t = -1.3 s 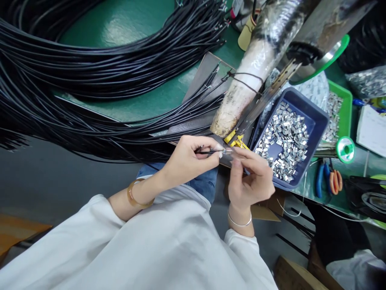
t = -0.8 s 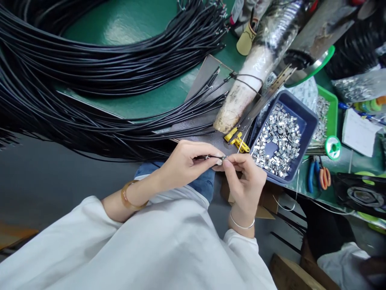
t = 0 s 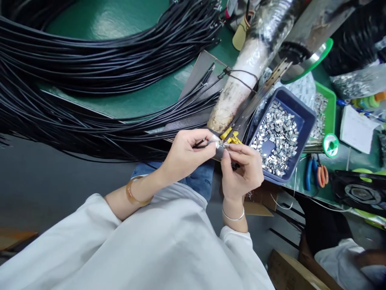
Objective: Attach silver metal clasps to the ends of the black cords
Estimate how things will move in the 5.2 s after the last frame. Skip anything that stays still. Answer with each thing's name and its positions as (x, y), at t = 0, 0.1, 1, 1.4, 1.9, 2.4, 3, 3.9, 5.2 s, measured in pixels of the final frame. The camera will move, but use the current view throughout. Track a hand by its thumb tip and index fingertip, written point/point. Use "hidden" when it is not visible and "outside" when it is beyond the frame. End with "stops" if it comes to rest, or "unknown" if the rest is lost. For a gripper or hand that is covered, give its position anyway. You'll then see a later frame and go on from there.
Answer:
black cord: (204, 145) (203, 144) (195, 170) (180, 162) (201, 152) (200, 153) (204, 160) (202, 149) (204, 144)
silver metal clasp: (223, 146) (223, 144) (213, 183) hidden hidden hidden hidden hidden hidden
silver metal clasp: hidden hidden hidden (271, 150) (250, 161) (224, 153) (222, 156) (223, 152) (224, 145)
left hand: (218, 145)/(216, 152) (219, 145)/(216, 151) (210, 160)/(204, 174) (209, 142)/(201, 138) (220, 159)/(219, 160) (221, 157)/(218, 160) (217, 160)/(218, 164) (218, 154)/(220, 156) (219, 148)/(217, 153)

